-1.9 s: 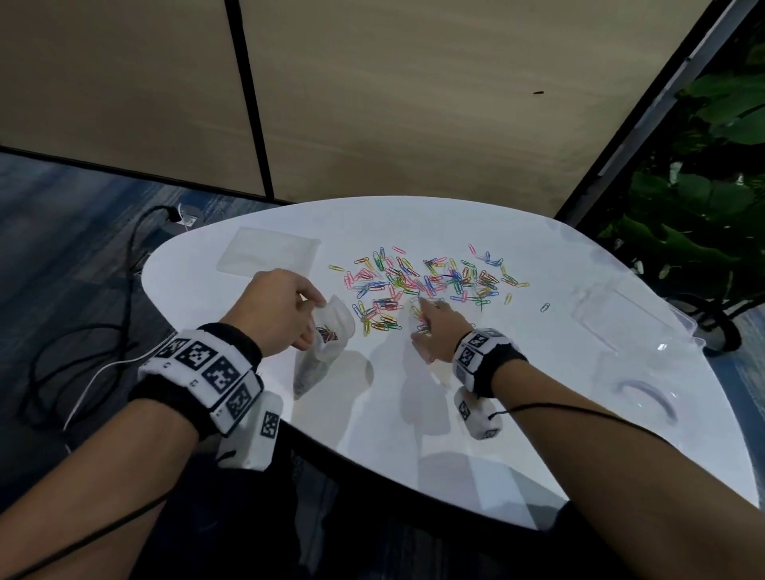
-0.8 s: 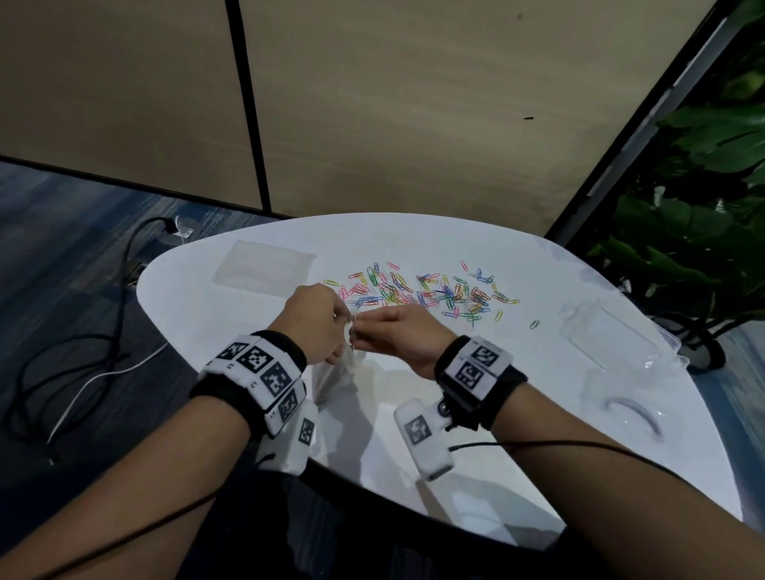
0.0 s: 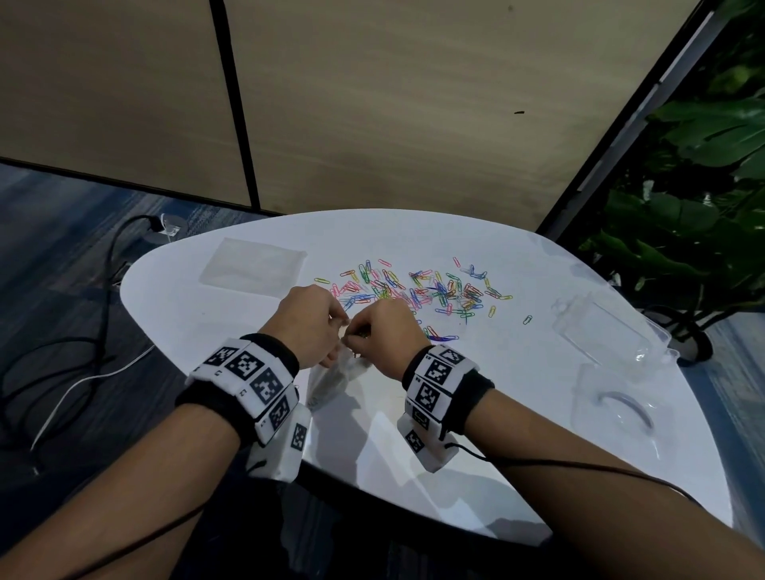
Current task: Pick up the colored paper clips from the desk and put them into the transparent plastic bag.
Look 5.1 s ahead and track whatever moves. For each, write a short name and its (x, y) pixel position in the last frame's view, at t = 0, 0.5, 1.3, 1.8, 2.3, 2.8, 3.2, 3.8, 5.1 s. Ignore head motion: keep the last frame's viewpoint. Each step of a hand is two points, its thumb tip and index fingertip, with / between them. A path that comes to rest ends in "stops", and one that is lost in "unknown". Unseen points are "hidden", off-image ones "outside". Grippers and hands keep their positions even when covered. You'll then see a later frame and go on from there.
transparent plastic bag: (333, 372) (334, 358) (297, 358) (305, 357) (298, 360) (268, 341) (270, 345) (292, 341) (327, 367)
left hand: (335, 315)/(346, 323) (322, 313)/(333, 321) (282, 313)/(289, 321) (294, 314)/(305, 320) (289, 315)/(303, 327) (242, 310)/(258, 310) (250, 311)/(267, 307) (270, 318)/(289, 313) (328, 320)/(340, 323)
right hand: (353, 338)/(346, 341) (376, 323)/(353, 314) (397, 323)/(388, 302) (411, 304)/(410, 308) (315, 329)/(308, 320) (326, 281)/(322, 269) (340, 351)/(331, 322) (386, 309)/(382, 309) (346, 331)/(339, 342)

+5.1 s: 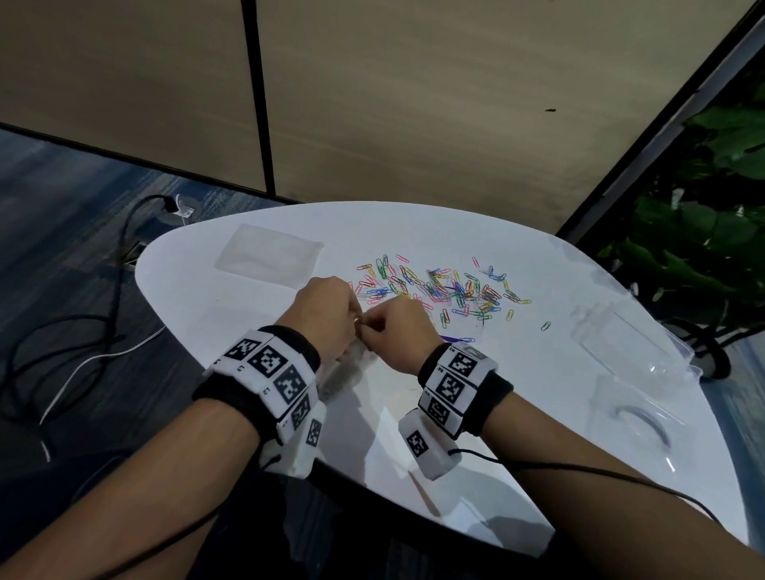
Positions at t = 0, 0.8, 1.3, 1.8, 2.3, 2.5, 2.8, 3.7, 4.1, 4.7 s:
transparent plastic bag: (344, 365) (327, 349) (337, 350) (359, 363) (399, 346) (390, 345) (391, 340) (393, 343) (391, 354) (382, 361)
left hand: (347, 316)/(360, 320) (303, 314)/(315, 309) (318, 312)/(330, 310) (358, 323)/(371, 320) (380, 308)/(393, 310) (376, 306)/(388, 308) (375, 309)/(390, 302) (379, 309)/(392, 305) (390, 312)/(399, 311) (383, 306)/(394, 314)
right hand: (365, 328)/(357, 339) (412, 337)/(405, 310) (433, 316)/(425, 320) (385, 326)/(374, 326) (454, 288)/(447, 290) (504, 317)/(527, 304) (489, 281)/(506, 270) (506, 277)/(504, 279) (421, 308)/(416, 305) (403, 328)/(394, 324)

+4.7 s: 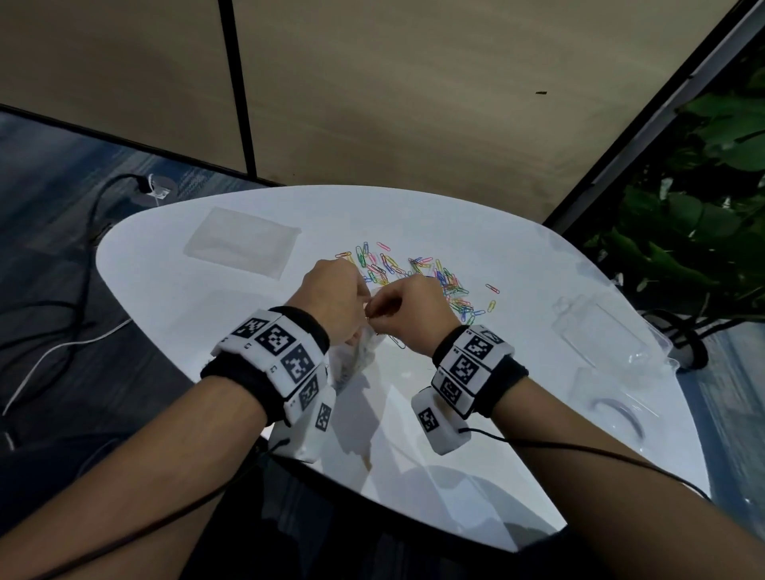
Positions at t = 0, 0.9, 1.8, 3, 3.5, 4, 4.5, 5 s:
transparent plastic bag: (353, 355) (355, 336) (352, 335) (339, 335) (347, 335) (347, 336) (333, 350) (313, 329)
left hand: (355, 298)/(366, 306) (343, 304)/(356, 294) (339, 297)/(354, 300) (324, 302)/(336, 292) (332, 299)/(346, 293) (332, 306)/(346, 294) (336, 294)/(348, 298) (295, 283)/(306, 285)
right hand: (376, 320)/(367, 316) (377, 296)/(378, 301) (458, 303)/(452, 308) (433, 301)/(449, 290) (430, 286)/(430, 290) (430, 265)/(423, 269) (353, 311)/(351, 307) (388, 276)/(376, 269)

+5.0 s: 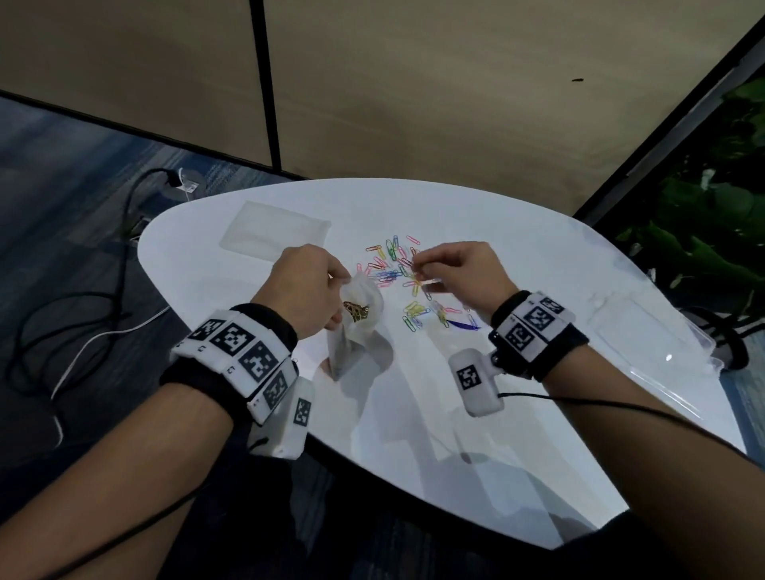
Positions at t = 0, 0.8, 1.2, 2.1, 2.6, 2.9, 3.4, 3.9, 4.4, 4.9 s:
transparent plastic bag: (354, 323) (326, 314) (329, 316) (324, 330) (316, 308) (319, 309) (319, 311) (329, 308) (322, 319) (318, 315)
colored paper clips: (404, 277) (404, 277) (404, 277) (404, 277) (404, 277) (361, 261) (394, 289) (339, 283) (436, 288) (436, 288)
left hand: (336, 276)/(346, 279) (315, 271)/(329, 274) (320, 271)/(333, 274) (326, 275)/(337, 281) (292, 275)/(309, 272) (299, 269)/(315, 272) (302, 273)/(317, 271) (319, 272)/(329, 272) (315, 272)/(328, 269) (311, 273)/(322, 270)
right hand: (426, 270)/(414, 263) (424, 275)/(435, 263) (445, 281)/(441, 279) (338, 290)/(333, 285) (427, 248)/(441, 232) (365, 254)/(372, 234) (401, 278)/(398, 281) (347, 264)/(345, 259) (338, 291)/(330, 278) (344, 284)/(323, 287)

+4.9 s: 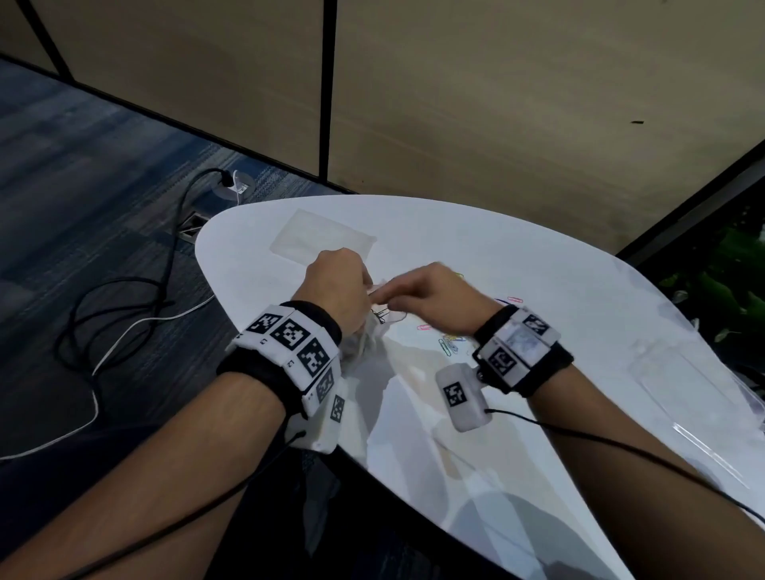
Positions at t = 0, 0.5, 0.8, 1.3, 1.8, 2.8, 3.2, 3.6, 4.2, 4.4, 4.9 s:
transparent plastic bag: (365, 329) (363, 322) (366, 323) (375, 324) (361, 339) (343, 340) (352, 341) (372, 343) (391, 350) (391, 354) (395, 338)
colored paper clips: (454, 342) (454, 342) (454, 342) (469, 334) (383, 306) (496, 318) (480, 332) (486, 346) (523, 340) stops
left hand: (363, 287)/(372, 285) (346, 286)/(362, 283) (350, 288)/(364, 284) (358, 290)/(374, 287) (360, 288)/(372, 289) (314, 307)/(326, 314) (332, 299)/(343, 305) (369, 303)/(380, 312) (397, 304)/(408, 312) (401, 309)/(412, 316) (386, 297)/(401, 301)
right hand: (394, 302)/(373, 302) (414, 295)/(415, 274) (440, 343)/(429, 314) (457, 304)/(458, 299) (378, 303)/(373, 300) (406, 319)/(393, 297) (458, 347)/(459, 320) (496, 328)/(490, 328) (414, 331)/(404, 318) (419, 326)/(408, 324) (503, 290)/(502, 276)

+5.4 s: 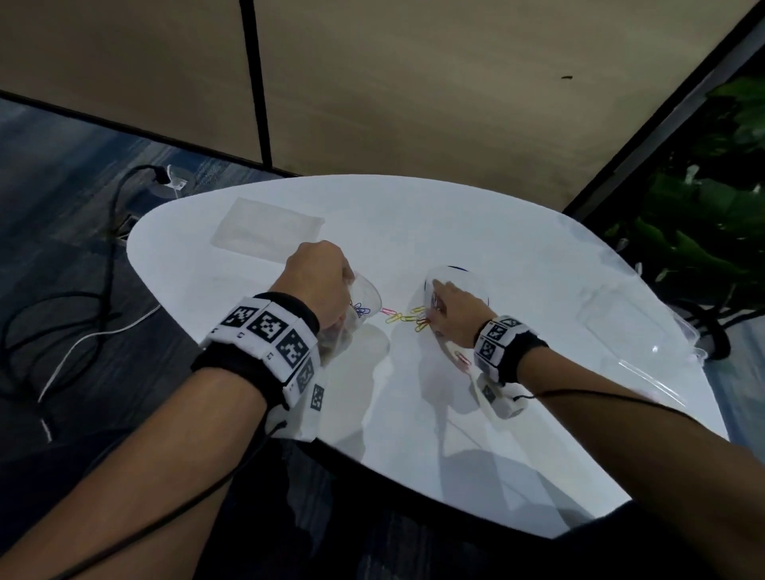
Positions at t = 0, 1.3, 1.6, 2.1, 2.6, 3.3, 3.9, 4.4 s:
transparent plastic bag: (353, 317) (348, 321) (345, 318) (354, 317) (361, 319) (358, 329) (362, 315) (374, 320)
colored paper clips: (424, 318) (432, 331) (440, 314) (433, 330) (443, 348) (443, 348) (419, 332) (440, 347)
left hand: (336, 281)/(350, 275) (338, 277)/(350, 278) (326, 280)/(340, 279) (337, 283)/(353, 282) (349, 282)/(360, 283) (358, 283)/(366, 286) (348, 282)/(360, 280) (359, 291)/(371, 292)
right hand: (431, 309)/(434, 288) (396, 280)/(366, 278) (388, 344)/(376, 313) (442, 342)/(429, 321) (460, 300)/(462, 305) (374, 303)/(365, 303) (422, 334)/(419, 311) (461, 361)/(439, 333)

